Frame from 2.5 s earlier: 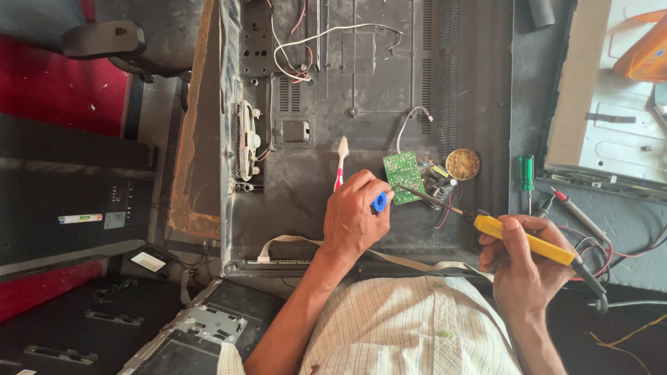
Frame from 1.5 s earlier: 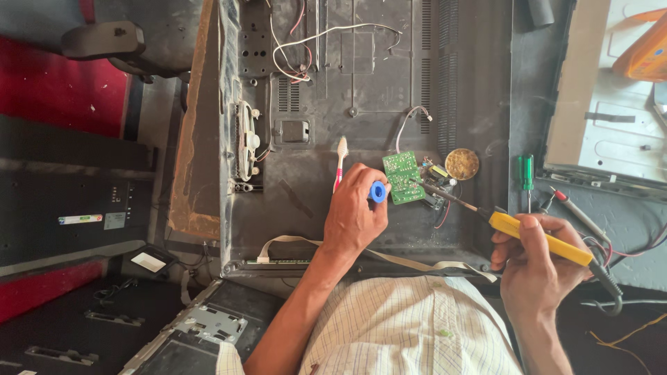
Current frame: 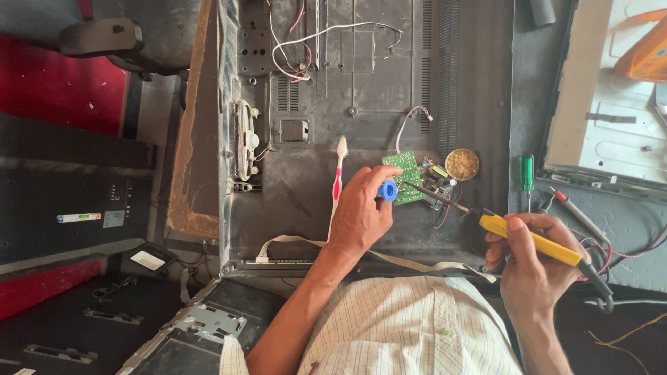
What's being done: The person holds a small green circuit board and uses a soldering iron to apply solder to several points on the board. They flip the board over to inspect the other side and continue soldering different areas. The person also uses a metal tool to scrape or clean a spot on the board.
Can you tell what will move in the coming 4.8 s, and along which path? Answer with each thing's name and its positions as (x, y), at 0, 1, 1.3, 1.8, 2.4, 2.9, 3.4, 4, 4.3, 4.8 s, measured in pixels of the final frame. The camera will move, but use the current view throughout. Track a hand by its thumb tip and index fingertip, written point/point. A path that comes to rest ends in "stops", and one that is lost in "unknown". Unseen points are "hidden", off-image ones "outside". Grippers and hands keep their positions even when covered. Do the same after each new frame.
right hand: (515, 221)/(510, 221) (503, 229)/(503, 227) (501, 229)/(502, 227) (504, 228)/(503, 230) (506, 227)/(505, 228) (508, 229)/(505, 233) (510, 228)/(505, 231) (516, 228)/(511, 233) (514, 229)/(509, 234) (509, 230)/(506, 234)

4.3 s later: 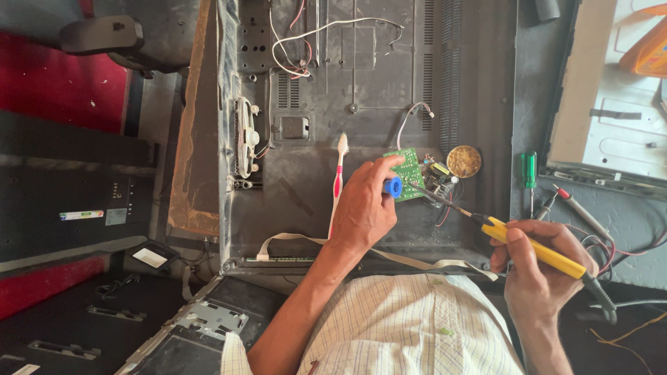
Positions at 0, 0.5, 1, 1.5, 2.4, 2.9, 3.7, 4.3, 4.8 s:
blue solder wire spool: (393, 187) (395, 187) (397, 185) (380, 183) (377, 183) (377, 183) (376, 185) stops
left hand: (388, 192)/(399, 158) (390, 193)/(401, 158) (393, 192)/(403, 154) (378, 187)/(386, 152) (377, 185)/(381, 153) (377, 186)/(381, 154) stops

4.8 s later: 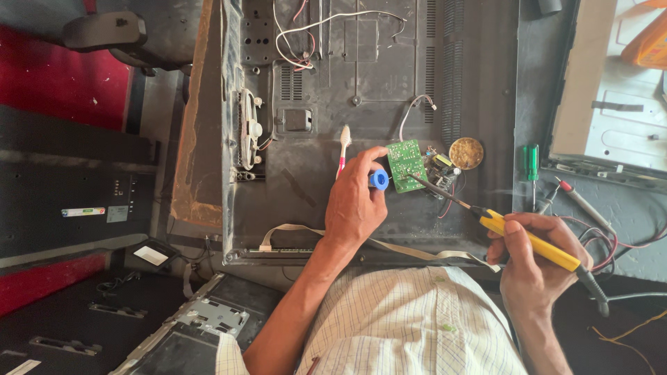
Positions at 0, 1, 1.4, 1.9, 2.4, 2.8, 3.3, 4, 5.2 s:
yellow soldering iron: (498, 225) (515, 223) (564, 228) (591, 244) (595, 244) (614, 255) (599, 244) (592, 236) (568, 207)
blue solder wire spool: (378, 180) (368, 182) (364, 181) stops
green circuit board with white cable: (406, 166) (407, 165) (414, 166) (419, 152) (477, 179) stops
circuit board with transformer and red wire: (441, 172) (441, 172) (441, 172) (441, 172) (441, 172) (441, 172) (441, 172) (455, 194) (501, 222)
round tin of flux: (466, 153) (466, 153) (466, 153) (466, 153) (471, 153) (434, 92) (410, 87) stops
left hand: (379, 184)/(383, 149) (380, 191)/(379, 160) (405, 196)/(394, 138) (427, 204)/(439, 142) (472, 171)/(461, 133) (433, 106)/(431, 79) (420, 193)/(422, 129) (441, 214)/(463, 155) (457, 211)/(478, 201)
right hand: (513, 219)/(508, 225) (534, 217)/(526, 224) (587, 227)/(574, 233) (614, 247)/(603, 254) (621, 249)/(607, 255) (636, 261)/(624, 266) (629, 248)/(613, 251) (619, 238)/(603, 241) (487, 248)/(558, 214)

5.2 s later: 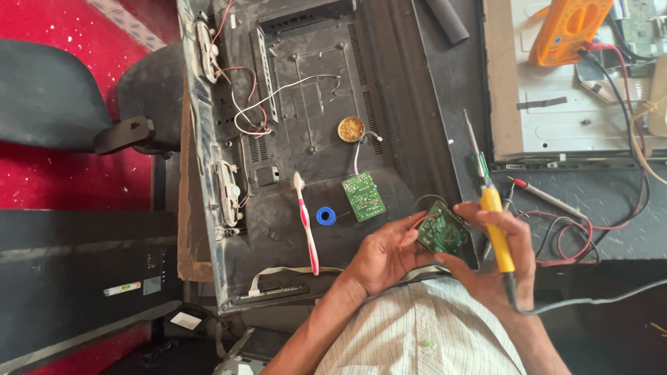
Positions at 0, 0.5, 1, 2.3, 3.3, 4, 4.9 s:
yellow soldering iron: (492, 206) (503, 207) (458, 206) (495, 218) (520, 212) (491, 200) (490, 289)
green circuit board with white cable: (364, 197) (364, 197) (367, 198) (374, 221) (393, 261) (427, 297) (342, 199)
circuit board with transformer and red wire: (443, 230) (454, 224) (429, 222) (427, 230) stops
left hand: (411, 228)/(435, 214) (395, 228)/(377, 183) (374, 215)/(359, 166) (382, 239)/(371, 167) (386, 264)/(390, 150) (394, 298)/(326, 145) (266, 183)/(342, 128)
right hand: (437, 257)/(483, 214) (441, 246)/(487, 214) (424, 247)/(444, 208) (436, 241)/(480, 225) (436, 278)/(515, 226) (408, 289)/(491, 213) (500, 279)/(476, 281)

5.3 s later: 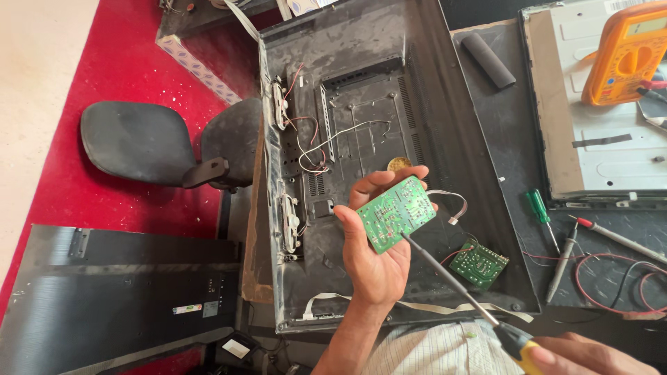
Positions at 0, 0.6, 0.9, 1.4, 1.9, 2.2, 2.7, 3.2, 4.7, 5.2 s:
yellow soldering iron: (518, 345) (504, 337) (493, 339) (498, 336) (500, 341) (492, 342) (530, 329) (517, 353) (522, 353) (538, 345)
green circuit board with white cable: (396, 214) (396, 213) (397, 216) (401, 222) (397, 220) (397, 221) (402, 226) (393, 224) (388, 209) (387, 207)
left hand: (333, 208)/(387, 175) (336, 206)/(384, 185) (341, 206)/(385, 189) (343, 208)/(385, 195) (337, 208)/(383, 195) (338, 207)/(383, 196) (344, 209)/(387, 200) (333, 207)/(379, 198) (330, 200)/(379, 192) (333, 198)/(376, 198)
right hand: (531, 343)/(537, 340) (523, 350)/(531, 341) (503, 360)/(498, 337) (503, 364)/(497, 337) (510, 364)/(503, 341) outside/(504, 351) (516, 360)/(526, 335) (532, 367)/outside (538, 367)/outside (558, 357)/(557, 354)

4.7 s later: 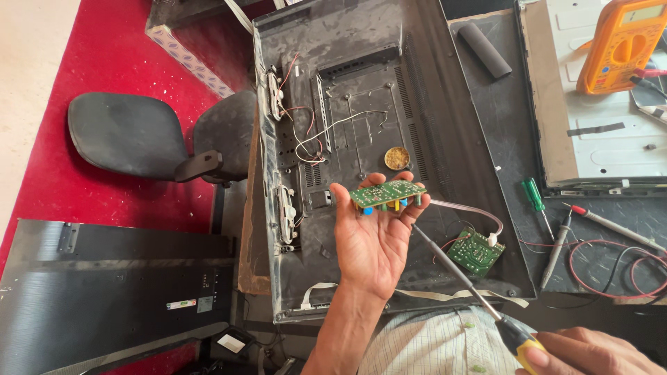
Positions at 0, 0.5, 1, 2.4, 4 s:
yellow soldering iron: (517, 339) (532, 331) (534, 332) (554, 329) outside
green circuit board with white cable: (388, 195) (386, 194) (389, 208) (387, 213) hidden
left hand: (330, 186)/(379, 178) (332, 185)/(376, 184) (340, 189)/(382, 173) (336, 195)/(382, 180) (417, 136)/(445, 128)
right hand: (533, 351)/(545, 366) (552, 342)/(551, 339) (548, 337)/(550, 342) (569, 349)/(580, 323) outside

